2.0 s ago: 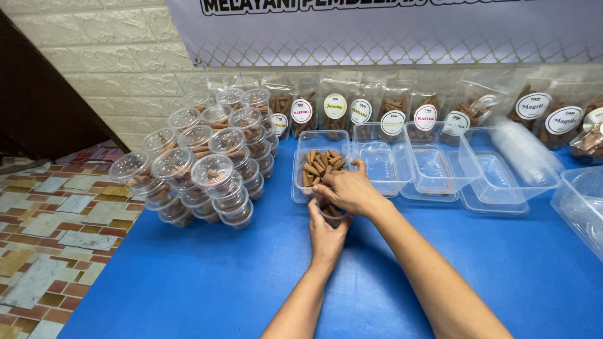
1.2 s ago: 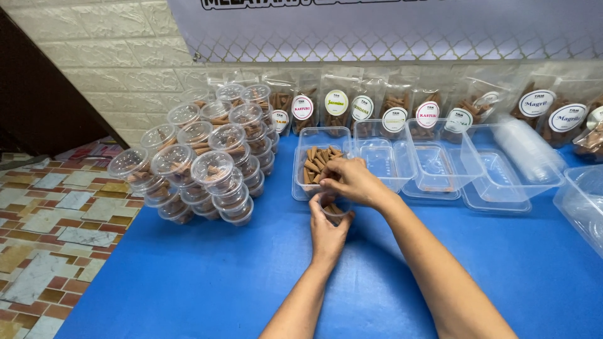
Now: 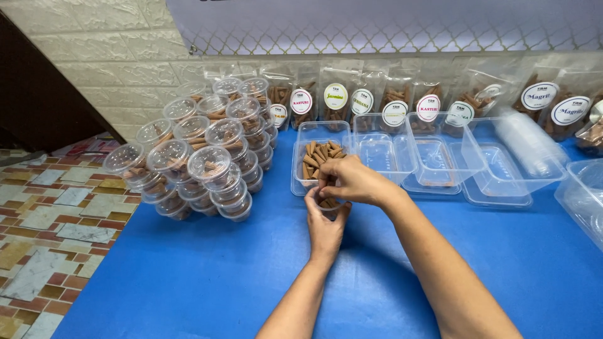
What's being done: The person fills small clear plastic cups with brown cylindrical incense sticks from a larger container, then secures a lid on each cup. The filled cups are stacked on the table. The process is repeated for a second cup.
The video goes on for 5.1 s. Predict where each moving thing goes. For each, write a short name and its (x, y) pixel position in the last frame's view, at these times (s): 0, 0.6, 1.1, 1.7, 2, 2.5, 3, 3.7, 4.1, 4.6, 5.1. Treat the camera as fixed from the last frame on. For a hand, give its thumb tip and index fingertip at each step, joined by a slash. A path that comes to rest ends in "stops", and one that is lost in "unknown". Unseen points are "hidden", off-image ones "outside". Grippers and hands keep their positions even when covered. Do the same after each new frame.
small clear plastic cup: (329, 203) (329, 205) (331, 203) (334, 203) (335, 203) (336, 204) (339, 207) (345, 211) stops
left hand: (354, 202)/(323, 188) (352, 203)/(322, 189) (354, 203)/(324, 189) (358, 206)/(329, 190) (359, 207)/(330, 190) (358, 209)/(331, 191) (360, 210)/(334, 192) (361, 216)/(340, 194) stops
right hand: (320, 195)/(323, 191) (321, 205)/(328, 203) (322, 182)/(320, 183) (327, 171)/(324, 172) (327, 173)/(324, 174) (326, 176)/(326, 178) stops

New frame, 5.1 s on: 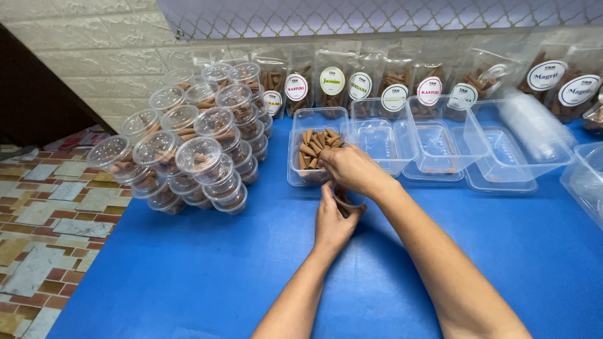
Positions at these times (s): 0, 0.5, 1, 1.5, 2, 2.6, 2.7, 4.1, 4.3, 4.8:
small clear plastic cup: (347, 201) (349, 202) (351, 202) (352, 203) (353, 202) (350, 202) (348, 202) (353, 201) (347, 196) (328, 193)
brown incense cone: hidden hidden hidden hidden hidden hidden hidden (327, 163) (330, 157) (325, 184)
left hand: (363, 207)/(340, 182) (365, 209)/(343, 184) (366, 209)/(344, 185) (367, 211)/(345, 186) (368, 212)/(346, 187) (366, 211)/(344, 188) (365, 209)/(342, 190) (369, 209)/(347, 182) (363, 205)/(336, 179) (356, 194)/(321, 179)
right hand: (323, 163)/(326, 168) (321, 161)/(326, 167) (320, 161)/(325, 165) (319, 161)/(326, 165) (320, 161)/(326, 167) (311, 166)/(325, 172) (311, 168)/(325, 174) (329, 162)/(323, 162) (333, 155)/(328, 154) (326, 189)/(325, 187)

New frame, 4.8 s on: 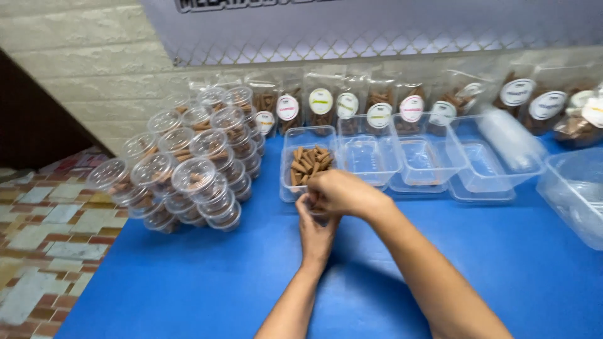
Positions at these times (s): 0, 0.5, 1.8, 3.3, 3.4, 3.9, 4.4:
small clear plastic cup: (319, 208) (340, 216) (472, 241) (485, 244) (487, 244) (488, 244) (470, 237)
round clear plastic lid: hidden hidden hidden outside outside outside (487, 217)
brown incense cone: (316, 199) (336, 204) hidden hidden hidden hidden hidden
left hand: (346, 208)/(312, 195) (366, 220)/(332, 194) (490, 257)/(469, 219) (500, 260)/(477, 228) (501, 260)/(476, 228) (502, 262)/(480, 228) (488, 251)/(467, 216)
right hand: (317, 204)/(316, 202) (339, 201)/(339, 198) outside/(597, 172) outside outside outside (487, 212)/(485, 205)

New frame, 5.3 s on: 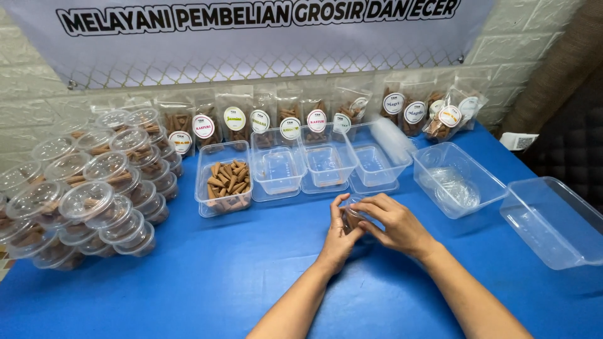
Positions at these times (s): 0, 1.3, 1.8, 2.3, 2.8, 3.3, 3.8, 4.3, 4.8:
small clear plastic cup: (353, 216) (360, 215) (369, 219) (367, 219) (369, 219) (348, 221) (218, 221) (181, 226) (181, 224)
round clear plastic lid: (352, 206) (361, 211) (370, 215) (368, 215) (369, 215) (347, 217) (216, 215) (179, 220) (178, 218)
left hand: (363, 228)/(348, 197) (372, 227)/(353, 198) (378, 234)/(361, 201) (378, 231)/(360, 200) (380, 233)/(360, 199) (363, 234)/(339, 202) (237, 214)/(199, 218) (195, 221)/(157, 226) (201, 223)/(178, 234)
right hand: (358, 221)/(353, 208) (369, 198)/(366, 202) (371, 196)/(369, 203) (371, 195)/(368, 200) (375, 193)/(371, 197) (374, 193)/(361, 204) (368, 198)/(358, 207) (363, 205)/(356, 210) (361, 209)/(354, 213)

